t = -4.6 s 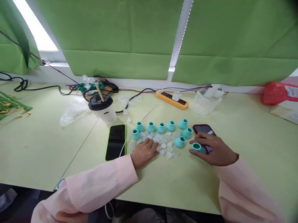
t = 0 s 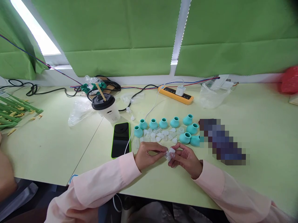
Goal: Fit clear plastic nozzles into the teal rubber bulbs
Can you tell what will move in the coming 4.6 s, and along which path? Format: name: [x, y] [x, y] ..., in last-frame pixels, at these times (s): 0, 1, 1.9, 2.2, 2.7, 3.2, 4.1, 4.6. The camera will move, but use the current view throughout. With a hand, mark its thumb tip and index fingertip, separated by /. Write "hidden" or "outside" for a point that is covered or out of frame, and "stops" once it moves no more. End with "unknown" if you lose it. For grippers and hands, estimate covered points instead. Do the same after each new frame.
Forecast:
left hand: [167, 153]/[169, 152] [167, 155]/[171, 153] [170, 161]/[172, 150] [172, 163]/[172, 151] [172, 164]/[171, 153] [172, 165]/[171, 155] [170, 161]/[170, 151] [167, 157]/[171, 149]
right hand: [170, 154]/[174, 151] [172, 153]/[175, 151] [172, 154]/[178, 153] [170, 157]/[175, 158] [171, 155]/[173, 158] [171, 156]/[173, 158] [171, 161]/[172, 155] [174, 160]/[174, 156]

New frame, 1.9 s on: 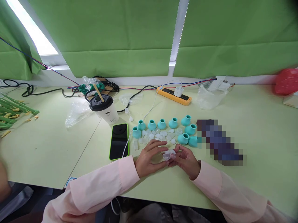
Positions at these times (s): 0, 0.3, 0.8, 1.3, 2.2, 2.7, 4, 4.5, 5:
left hand: [169, 163]/[170, 151] [170, 164]/[171, 152] [170, 165]/[169, 154] [170, 166]/[169, 156] [168, 163]/[168, 152] [165, 158]/[169, 151] [167, 161]/[169, 153] [167, 157]/[169, 151] [168, 162]/[169, 154]
right hand: [170, 155]/[176, 154] [169, 158]/[174, 159] [170, 157]/[172, 159] [169, 158]/[171, 159] [169, 162]/[171, 156] [172, 161]/[173, 157] [171, 163]/[172, 161] stops

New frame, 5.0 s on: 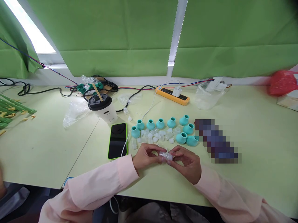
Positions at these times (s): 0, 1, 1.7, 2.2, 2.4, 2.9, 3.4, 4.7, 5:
teal rubber bulb: [181, 138] [181, 138] [178, 146] [176, 148] [174, 149] [171, 150] [172, 148] [178, 155] [178, 156]
clear plastic nozzle: [166, 157] [162, 150] [162, 149] [162, 149] [162, 149] [162, 149] [166, 163] [163, 151] [163, 151]
left hand: [166, 161]/[167, 152] [163, 153]/[162, 146] [164, 155]/[162, 145] [163, 152]/[163, 146] [164, 153]/[163, 146] [164, 155]/[163, 146] [167, 168]/[168, 160] [164, 156]/[164, 149] [164, 155]/[164, 150]
right hand: [168, 162]/[171, 158] [180, 141]/[179, 135] [178, 147]/[177, 141] [174, 151]/[175, 143] [173, 152]/[172, 144] [171, 154]/[170, 147] [173, 154]/[170, 144] [172, 157]/[172, 151] [172, 158]/[172, 152]

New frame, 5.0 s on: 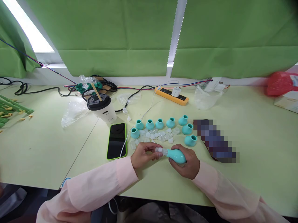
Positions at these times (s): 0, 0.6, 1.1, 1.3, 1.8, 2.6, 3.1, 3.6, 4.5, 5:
clear plastic nozzle: [162, 151] [161, 152] [161, 153] [162, 153] [161, 155] [162, 156] [159, 150] [160, 153] [169, 151] [168, 152]
left hand: [163, 155]/[163, 150] [164, 157]/[164, 151] [164, 158]/[165, 150] [164, 158]/[164, 151] [164, 159]/[165, 152] [164, 162]/[166, 154] [162, 155]/[163, 146] [162, 159]/[164, 151] [151, 141]/[155, 135] [152, 144]/[155, 143]
right hand: [171, 158]/[172, 152] [170, 159]/[170, 154] [167, 162]/[170, 156] [167, 161]/[170, 155] [169, 162]/[171, 159] [171, 159]/[170, 162] [168, 159]/[171, 147] [167, 163]/[167, 154] [170, 156]/[170, 152] [169, 157]/[169, 153]

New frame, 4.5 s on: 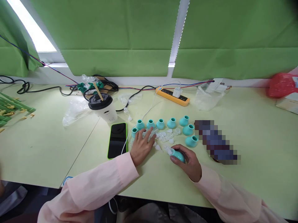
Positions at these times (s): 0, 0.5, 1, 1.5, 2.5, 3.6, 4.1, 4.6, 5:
clear plastic nozzle: [170, 151] [169, 152] [166, 152] [168, 152] [166, 155] stops
translucent white nozzle tip: hidden hidden hidden [161, 147] [161, 152] [161, 154] [161, 154] [161, 151] [161, 151]
left hand: [152, 141]/[156, 135] [153, 144]/[156, 143] [154, 143]/[157, 143] [159, 147]/[159, 144] [162, 157]/[161, 156] [161, 161]/[162, 153] [162, 162]/[162, 155] [163, 158]/[163, 150] [163, 157]/[165, 150]
right hand: [171, 157]/[171, 153] [170, 158]/[170, 154] [169, 157]/[174, 152] [170, 157]/[174, 151] [169, 160]/[172, 156] [169, 162]/[175, 157] [168, 164]/[174, 157] [170, 160]/[174, 156] [170, 163]/[171, 155]

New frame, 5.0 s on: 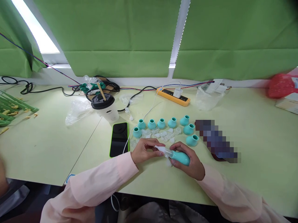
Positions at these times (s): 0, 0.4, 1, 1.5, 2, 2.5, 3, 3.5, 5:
teal rubber bulb: [182, 158] [193, 149] [189, 153] [189, 132] [195, 119] [194, 120] stops
clear plastic nozzle: [169, 153] [183, 140] [190, 144] [198, 127] [202, 115] [197, 116] stops
translucent white nozzle tip: [162, 149] [177, 133] [190, 136] [205, 123] [207, 113] [199, 114] [199, 112] stops
small translucent plastic cap: [169, 164] [169, 163] [162, 152] [161, 150] [161, 150] [161, 150] [162, 150] [161, 150] hidden
left hand: [165, 155]/[166, 148] [171, 172]/[175, 152] [163, 154]/[163, 149] [161, 152]/[162, 148] [161, 152]/[161, 148] [161, 152]/[162, 148] [161, 152]/[161, 148] [162, 152]/[161, 148] [159, 139]/[160, 138]
right hand: [171, 160]/[172, 153] [184, 147]/[184, 140] [188, 150]/[189, 141] [195, 133]/[207, 117] [198, 118]/[204, 110] [195, 119]/[197, 110] [197, 119]/[192, 110] [204, 119]/[199, 114] [171, 141]/[166, 136]

